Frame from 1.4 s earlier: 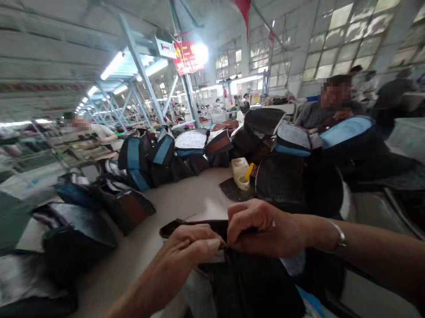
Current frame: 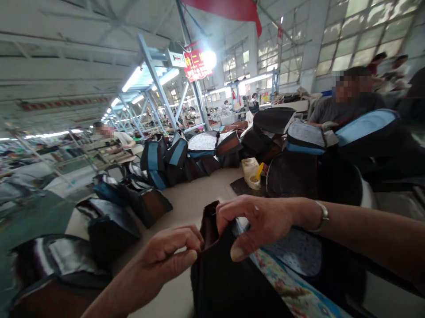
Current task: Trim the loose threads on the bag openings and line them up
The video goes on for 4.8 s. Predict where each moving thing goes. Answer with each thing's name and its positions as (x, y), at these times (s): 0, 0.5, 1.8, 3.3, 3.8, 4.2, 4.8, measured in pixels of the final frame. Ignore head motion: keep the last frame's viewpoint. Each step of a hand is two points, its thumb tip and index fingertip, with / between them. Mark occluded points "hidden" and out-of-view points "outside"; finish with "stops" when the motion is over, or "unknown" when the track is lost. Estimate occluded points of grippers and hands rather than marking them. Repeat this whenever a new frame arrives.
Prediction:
black bag with royal-blue stripe and floral lining: (232, 278) (225, 296) (234, 292) (247, 294) (237, 292) (238, 295) (222, 279)
left hand: (195, 253)/(190, 268) (225, 260)/(225, 269) (218, 254)/(214, 273) (231, 265)/(210, 291) (202, 234)/(210, 265) (211, 265)/(191, 290) (191, 234)/(189, 254)
right hand: (237, 266)/(222, 241) (242, 317)/(209, 236) (228, 268)/(224, 246) (234, 261)/(242, 264) (225, 246)/(243, 244) (231, 286)/(249, 253) (231, 223)/(235, 230)

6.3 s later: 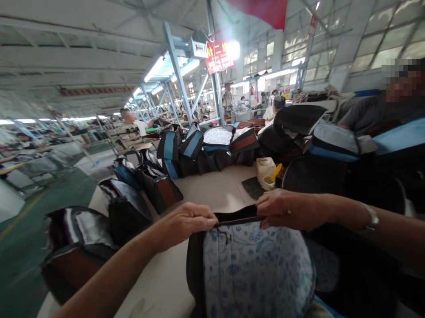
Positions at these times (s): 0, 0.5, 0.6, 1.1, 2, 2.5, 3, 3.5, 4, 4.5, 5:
black bag with royal-blue stripe and floral lining: (249, 267) (251, 285) (251, 286) (253, 283) (271, 267) (274, 285) (266, 296) (264, 295) (267, 293) (264, 291) (265, 305)
left hand: (217, 222)/(215, 236) (228, 253)/(218, 274) (226, 256)/(223, 275) (213, 248)/(211, 264) (222, 199)/(233, 203) (249, 259)/(247, 251) (249, 262)/(243, 262) (250, 258)/(242, 265) (242, 246)/(245, 266) (242, 242)/(244, 265) (255, 251)/(243, 272)
right hand: (263, 232)/(274, 231) (267, 249)/(267, 248) (267, 251)/(267, 249) (267, 239)/(261, 229) (278, 249)/(251, 221) (287, 287)/(278, 255) (265, 271)/(258, 252) (257, 262)/(256, 255) (252, 253)/(253, 243) (261, 242)/(255, 242) (277, 269)/(274, 272)

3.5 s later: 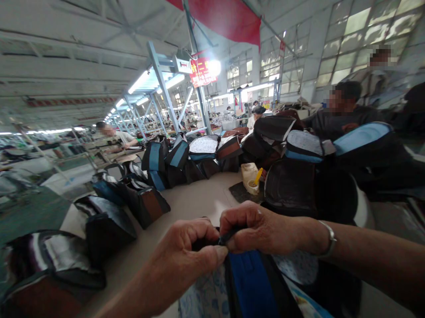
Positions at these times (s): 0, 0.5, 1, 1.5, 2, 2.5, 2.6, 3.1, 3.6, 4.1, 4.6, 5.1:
black bag with royal-blue stripe and floral lining: (234, 281) (237, 280) (236, 280) (237, 292) (246, 284) (218, 274) (210, 281) (203, 308) (207, 301) (209, 300) (211, 304) (214, 312)
left hand: (223, 252)/(218, 261) (218, 243)/(220, 261) (218, 240)/(221, 260) (229, 247)/(221, 269) (234, 246)/(216, 273) (187, 237)/(182, 256) (180, 250)/(171, 273) (210, 273)/(200, 290) (204, 274)/(192, 297) (207, 263)/(204, 289) (208, 271)/(205, 298) (213, 276)/(192, 306)
right hand: (228, 253)/(230, 249) (226, 248)/(228, 240) (235, 239)/(230, 239) (247, 259)/(246, 262) (243, 261)/(246, 255) (233, 264)/(213, 234) (231, 278)/(212, 245) (218, 312)/(209, 256) (209, 284)/(209, 266) (209, 260)/(218, 264) (223, 270)/(211, 269) (232, 279)/(222, 281)

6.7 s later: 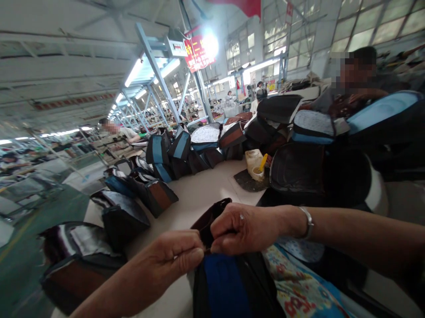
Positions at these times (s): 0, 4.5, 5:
black bag with light-blue stripe and floral lining: (205, 138) (205, 139) (217, 190)
right hand: (213, 260)/(239, 245) (206, 134)/(207, 136) (223, 167)/(220, 152)

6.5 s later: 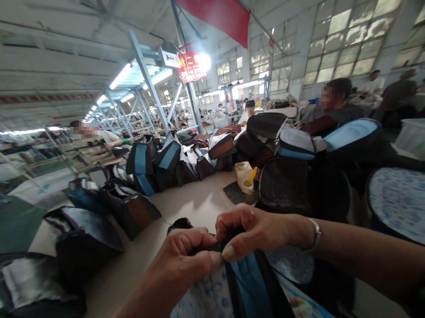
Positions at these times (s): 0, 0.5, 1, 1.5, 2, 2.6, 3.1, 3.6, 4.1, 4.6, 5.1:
black bag with light-blue stripe and floral lining: (226, 283) (231, 237) (234, 261) (227, 291) (243, 306) (221, 311) outside outside outside outside outside
right hand: (229, 267)/(226, 250) (237, 258)/(224, 238) (232, 248)/(226, 239) (240, 262)/(238, 269) (242, 277)/(243, 274) (225, 293)/(210, 266) outside/(153, 270) outside/(175, 258) outside/(189, 279) (223, 303)/(212, 275) (222, 302)/(212, 270)

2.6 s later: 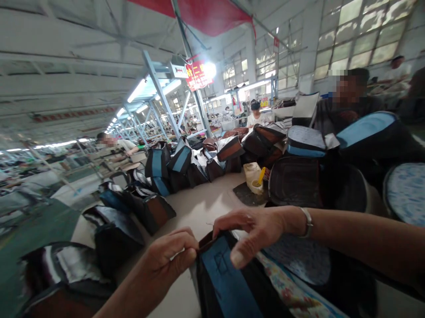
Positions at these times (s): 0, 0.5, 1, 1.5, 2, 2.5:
black bag with light-blue stripe and floral lining: (229, 278) (205, 283) (215, 292) (226, 295) (227, 291) (228, 289)
left hand: (196, 249)/(191, 268) (193, 273)/(200, 274) (216, 285)/(206, 295) (216, 289)/(213, 298) (216, 274)/(212, 289) (217, 271)/(213, 289)
right hand: (231, 260)/(220, 246) outside/(176, 244) outside/(191, 239) (229, 285)/(203, 254) (231, 274)/(221, 252) (231, 274)/(222, 250)

